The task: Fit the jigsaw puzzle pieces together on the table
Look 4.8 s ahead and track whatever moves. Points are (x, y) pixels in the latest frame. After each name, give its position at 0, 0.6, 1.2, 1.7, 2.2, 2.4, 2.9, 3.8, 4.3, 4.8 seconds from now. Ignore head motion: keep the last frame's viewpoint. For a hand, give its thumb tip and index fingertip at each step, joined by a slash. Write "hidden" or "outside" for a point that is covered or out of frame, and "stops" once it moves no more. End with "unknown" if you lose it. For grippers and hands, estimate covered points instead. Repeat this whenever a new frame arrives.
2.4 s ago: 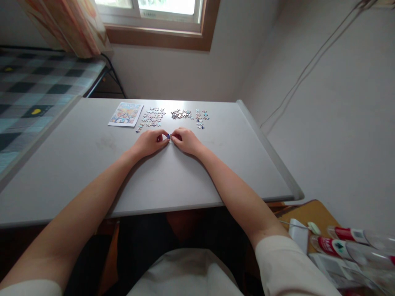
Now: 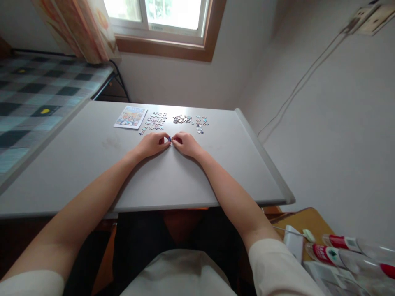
small blue jigsaw piece: (170, 140) (169, 140) (170, 139) (169, 139) (170, 139) (171, 141) (171, 136) (178, 131) (207, 125) (193, 132)
right hand: (173, 141)/(172, 143) (173, 141)/(172, 143) (173, 141)/(172, 143) (173, 141)/(172, 143) (173, 141)/(171, 143) (173, 141)/(171, 143) (173, 136)/(173, 140) (181, 129)/(181, 133) (207, 124)/(208, 129) (193, 130)/(196, 134)

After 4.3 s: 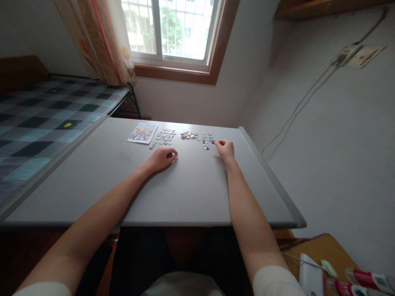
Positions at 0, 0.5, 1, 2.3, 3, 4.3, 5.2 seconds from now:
small blue jigsaw piece: (213, 142) (200, 148) (185, 158) (193, 150) (186, 151) (178, 155) (178, 153)
left hand: (177, 156)/(177, 157) (178, 157)/(180, 152) (182, 162)/(183, 159) (172, 156)/(165, 152) (182, 162)/(184, 159) (178, 157)/(177, 157) (177, 155)/(176, 156)
right hand: (213, 142)/(214, 146) (200, 147)/(202, 151) (186, 157)/(186, 160) (191, 150)/(189, 149) (188, 152)/(184, 148) (179, 155)/(178, 155) (181, 155)/(178, 153)

